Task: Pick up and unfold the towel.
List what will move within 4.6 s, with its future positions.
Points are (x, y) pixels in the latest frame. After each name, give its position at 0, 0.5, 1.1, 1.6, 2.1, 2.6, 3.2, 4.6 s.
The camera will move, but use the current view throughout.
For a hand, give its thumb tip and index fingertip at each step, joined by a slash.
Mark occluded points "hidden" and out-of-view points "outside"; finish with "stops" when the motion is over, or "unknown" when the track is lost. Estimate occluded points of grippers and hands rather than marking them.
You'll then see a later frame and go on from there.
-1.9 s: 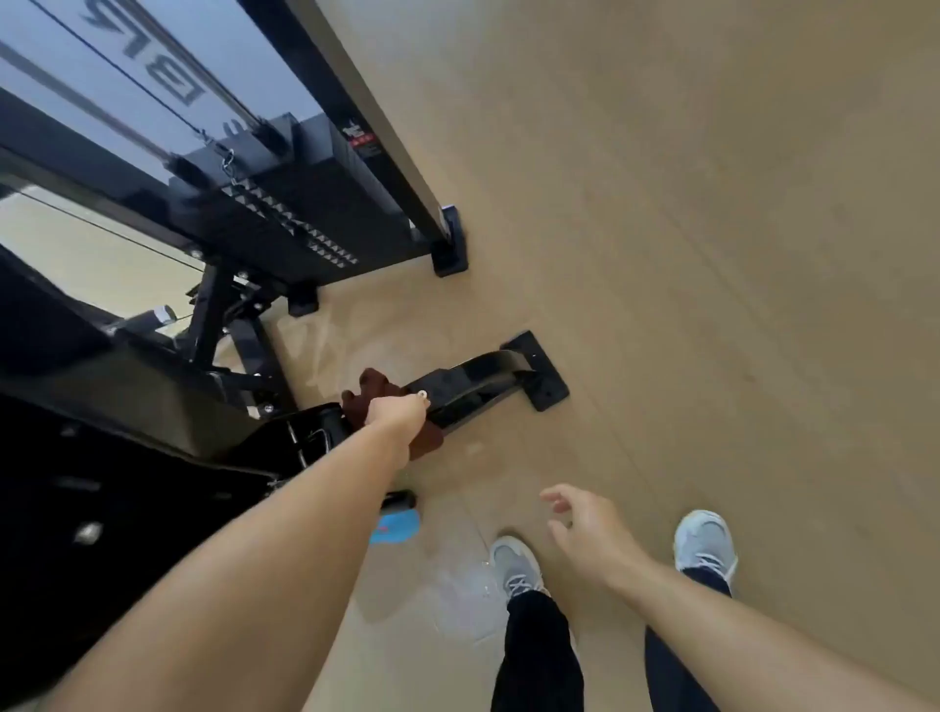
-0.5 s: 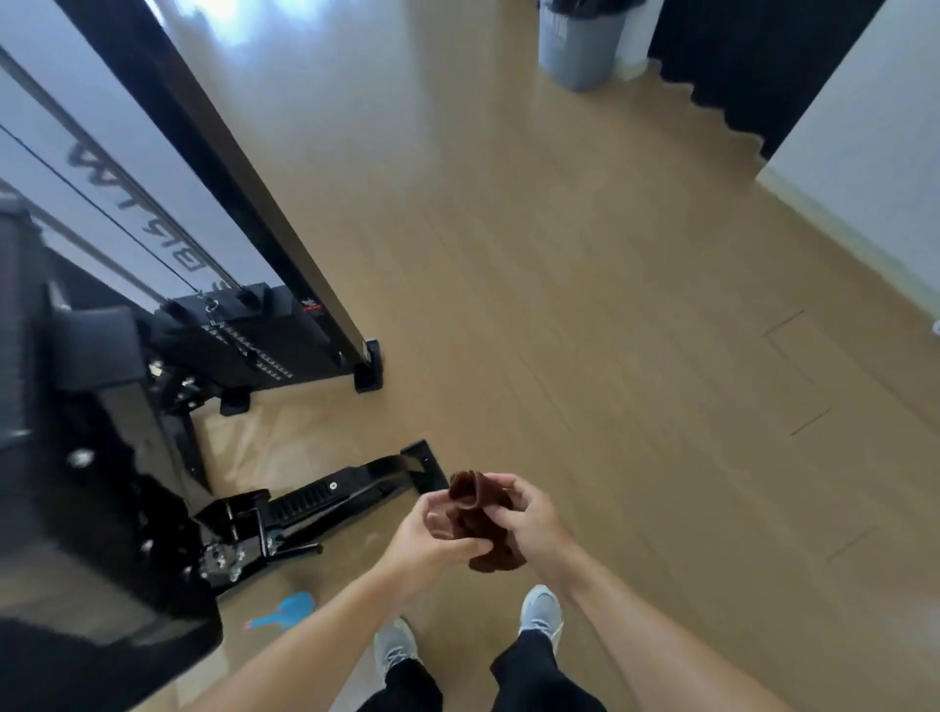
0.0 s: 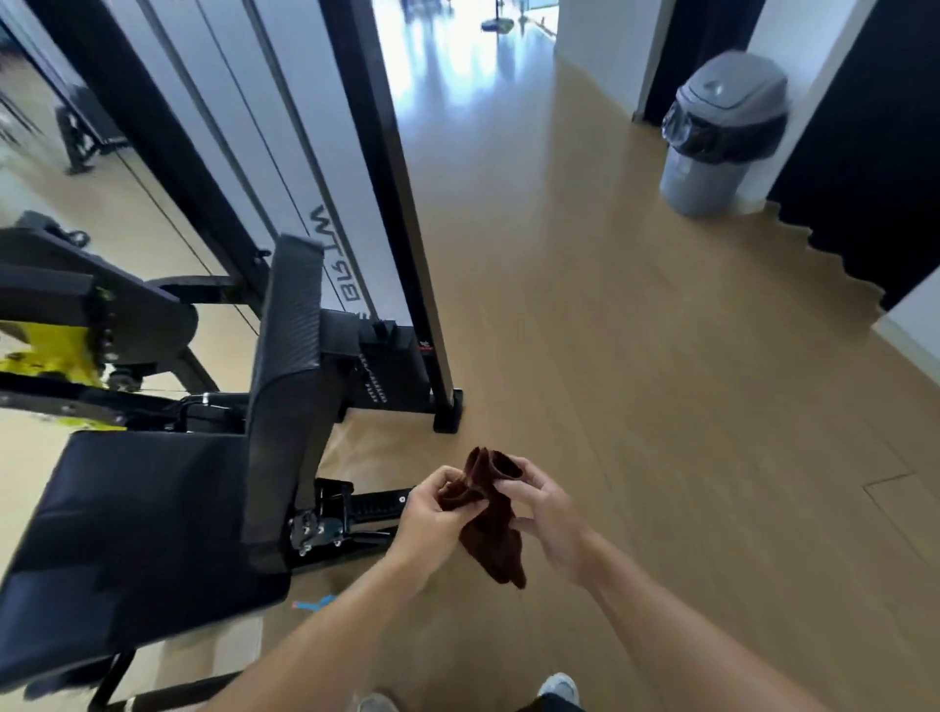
dark brown towel: (489, 518) (360, 580) (346, 686) outside (370, 669) (358, 690) (359, 690) (362, 620)
left hand: (486, 502)/(478, 498) (338, 539)/(335, 520) (334, 644)/(356, 612) (356, 651)/(369, 674) (327, 633)/(359, 631) (351, 593)/(380, 586) (357, 615)/(378, 621) (271, 615)/(286, 615)
right hand: (498, 489)/(489, 470) (400, 516)/(385, 524) (345, 611)/(336, 610) (468, 581)/(460, 582) (519, 567)/(511, 574) (362, 594)/(354, 597) (347, 650)/(362, 605) (396, 559)/(391, 547)

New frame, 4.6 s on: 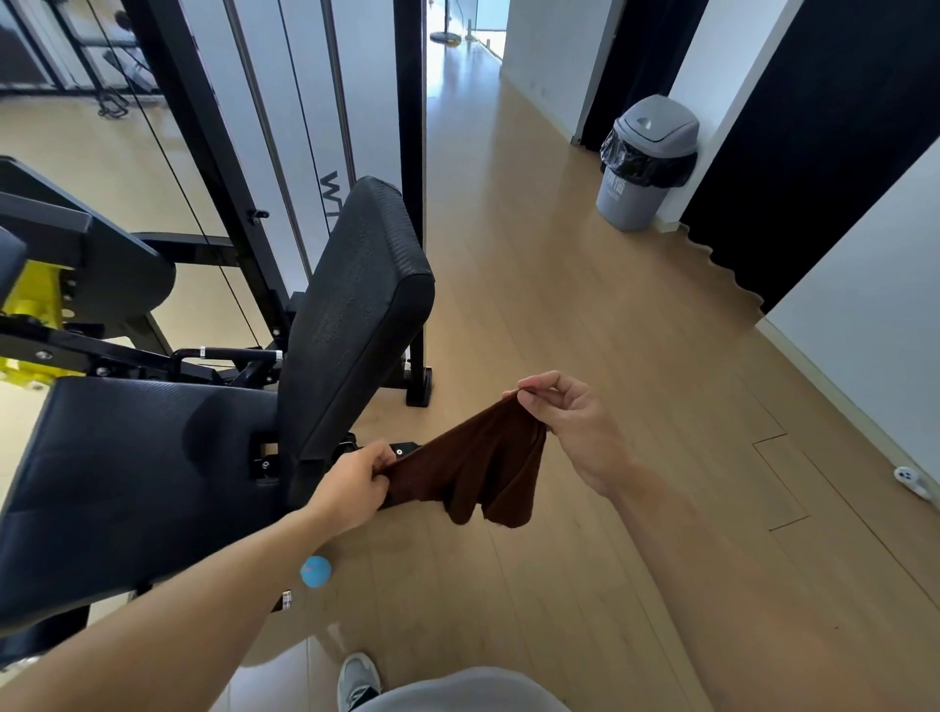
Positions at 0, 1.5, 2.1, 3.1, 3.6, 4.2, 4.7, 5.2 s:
dark brown towel: (477, 461) (463, 500) (428, 483) (354, 497) (354, 482) (401, 465) (415, 519) (411, 485)
left hand: (375, 483)/(394, 478) (504, 418)/(506, 441) (465, 399)/(464, 419) (352, 398)/(361, 412) (303, 380)/(309, 406) (319, 404)/(333, 423) (417, 455)/(433, 452) (405, 446)/(410, 429)
right hand: (522, 398)/(517, 390) (510, 457)/(524, 433) (454, 467)/(452, 445) (389, 526)/(399, 518) (442, 515)/(434, 522) (477, 467)/(484, 476) (432, 461)/(434, 460) (434, 434)/(408, 432)

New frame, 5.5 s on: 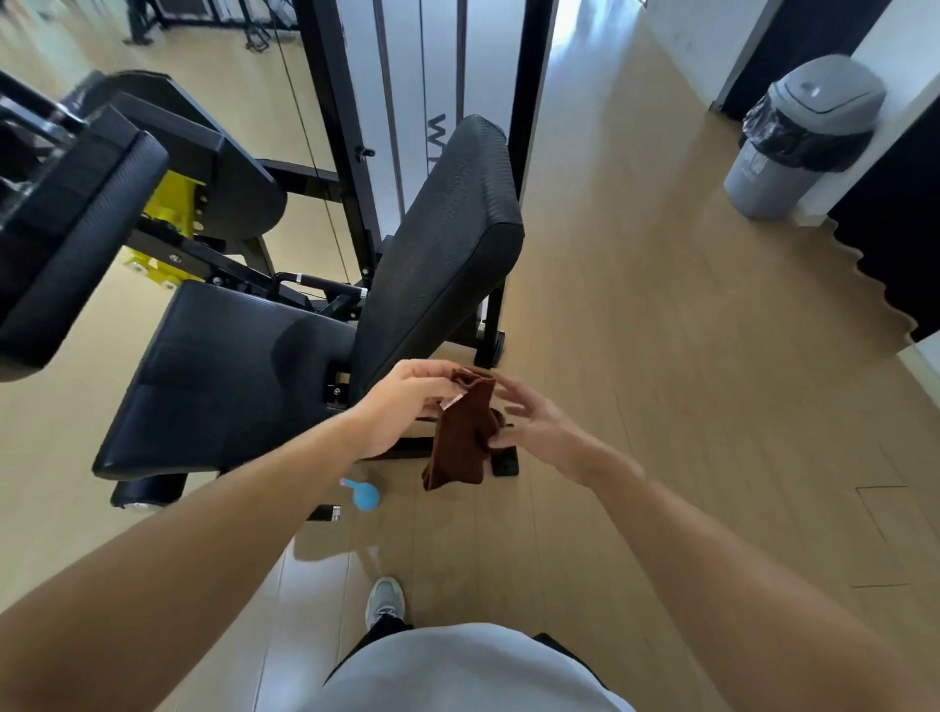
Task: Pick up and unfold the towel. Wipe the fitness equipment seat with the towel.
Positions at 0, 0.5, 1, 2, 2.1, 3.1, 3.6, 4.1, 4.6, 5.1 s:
dark brown towel: (463, 430) (386, 396) (381, 262) (356, 304) (352, 306) (352, 343) (345, 375) (349, 364) (415, 212) (391, 241)
left hand: (458, 390)/(481, 389) (329, 336)/(344, 319) (318, 222)/(293, 206) (348, 347)/(344, 322) (334, 355)/(339, 327) (355, 348)/(347, 366) (354, 386)/(345, 404) (372, 386)/(385, 395) (435, 241)/(426, 228) (407, 275)/(392, 270)
right hand: (488, 441)/(486, 375) (413, 363)/(402, 351) (354, 194)/(371, 200) (360, 293)/(365, 288) (355, 294)/(366, 293) (347, 335)/(348, 317) (343, 382)/(343, 368) (350, 380)/(356, 373) (422, 223)/(426, 218) (393, 261)/(398, 235)

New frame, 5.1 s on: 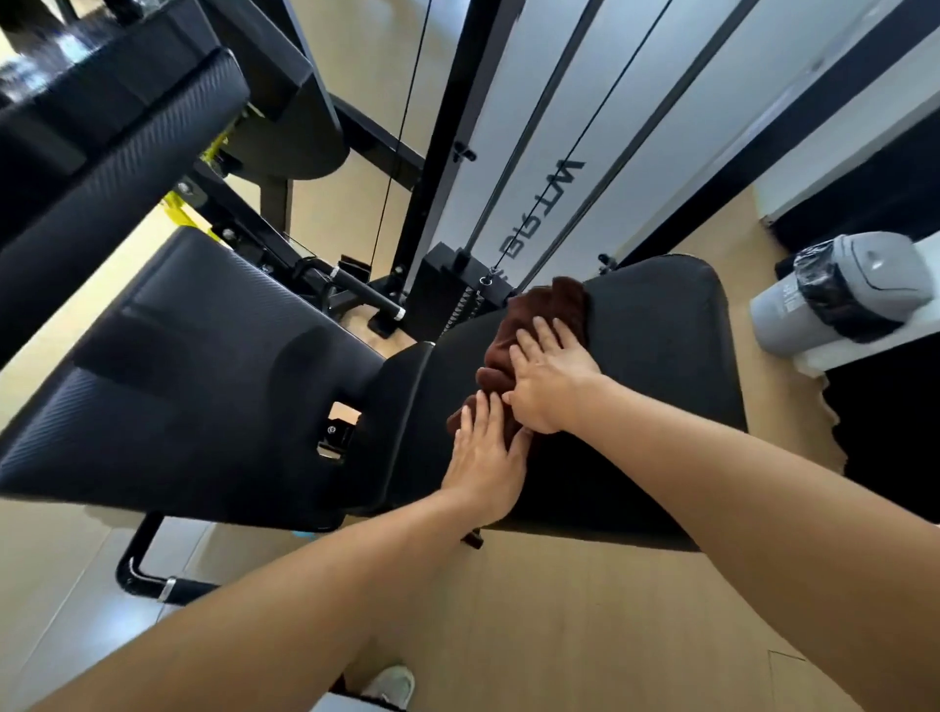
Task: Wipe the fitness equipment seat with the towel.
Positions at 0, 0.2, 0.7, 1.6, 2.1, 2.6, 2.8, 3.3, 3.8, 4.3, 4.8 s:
dark brown towel: (511, 352) (452, 346) (389, 364) (353, 417) (348, 472) (453, 508) (459, 525) (571, 538) (674, 486) (669, 419) (654, 311)
left hand: (526, 422)/(495, 386) (460, 404)/(436, 381) (399, 388)/(381, 380) (351, 468)/(348, 449) (346, 564)/(363, 553) (427, 496)/(446, 470) (433, 487)/(448, 476) (521, 464)/(538, 450) (625, 430)/(606, 389) (631, 378)/(598, 346) (609, 278)/(576, 269)
right hand: (506, 382)/(515, 337) (444, 374)/(451, 339) (383, 370)/(397, 341) (348, 446)/(356, 428) (350, 530)/(342, 484) (470, 583)/(436, 543) (528, 589)/(496, 564) (680, 589)/(669, 568) (750, 486)/(808, 445) (699, 384)/(748, 324) (660, 265)/(689, 212)

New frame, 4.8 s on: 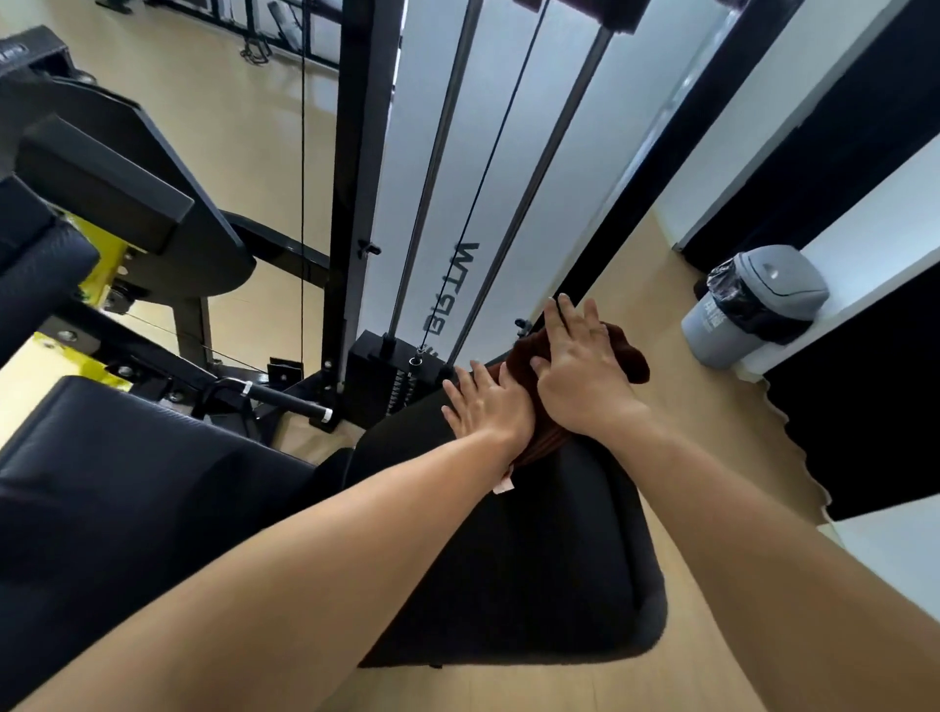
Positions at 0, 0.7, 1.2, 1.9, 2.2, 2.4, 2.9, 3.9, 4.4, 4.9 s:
dark brown towel: (546, 393) (511, 382) (384, 445) (306, 476) (299, 496) (278, 563) (271, 616) (428, 693) (706, 561) (587, 476)
left hand: (497, 368)/(470, 360) (488, 362)/(481, 349) (359, 424)/(372, 428) (306, 485)/(288, 472) (284, 526)/(288, 516) (256, 596)/(262, 602) outside/(274, 692) (400, 628)/(406, 636) (644, 450)/(663, 417) (554, 478)/(538, 434)
right hand: (537, 353)/(554, 297) (503, 334)/(532, 343) (370, 416)/(384, 425) (307, 466)/(320, 464) (302, 497)/(302, 490) (270, 584)/(282, 567) (267, 684)/(249, 638) outside/(445, 687) (844, 635)/(779, 525) (599, 495)/(626, 440)

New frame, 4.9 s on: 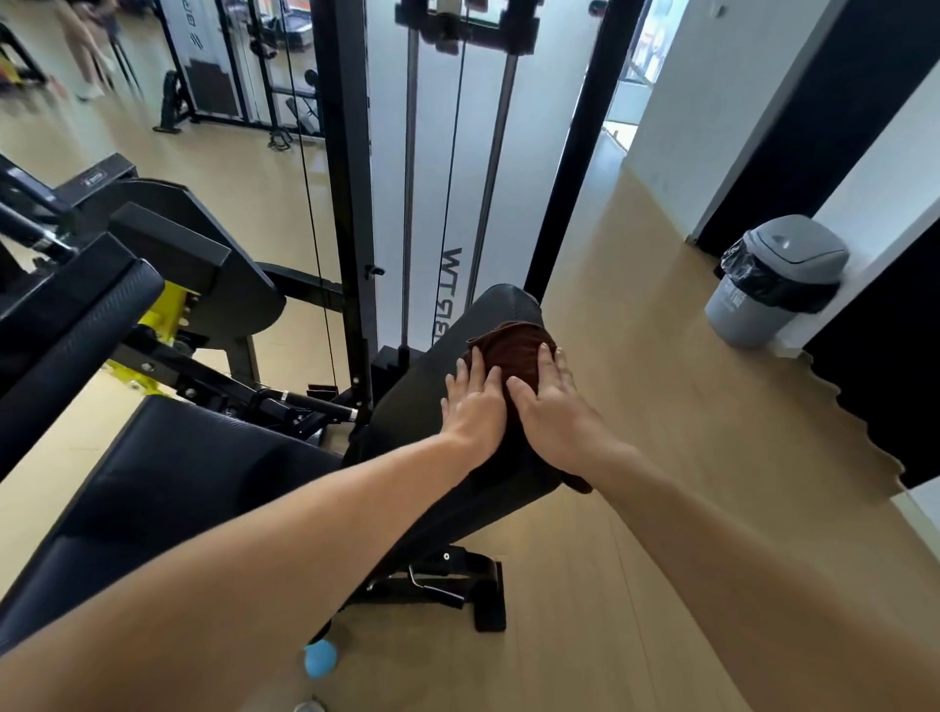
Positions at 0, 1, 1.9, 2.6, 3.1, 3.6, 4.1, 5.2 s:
dark brown towel: (517, 374) (489, 299) (505, 451) (495, 435) (411, 513) (338, 574) (314, 540) (354, 457)
left hand: (492, 380)/(484, 356) (471, 296)/(474, 292) (453, 540)/(408, 507) (464, 419)/(467, 444) (396, 583)/(403, 591) (346, 614)/(355, 607) (299, 573)/(306, 555) (344, 446)/(341, 440)
right hand: (513, 374)/(544, 343) (489, 281)/(483, 286) (508, 482)/(476, 455) (484, 465)/(493, 405) (408, 541)/(390, 482) (325, 580)/(315, 552) (305, 562)/(305, 531) (346, 444)/(349, 441)

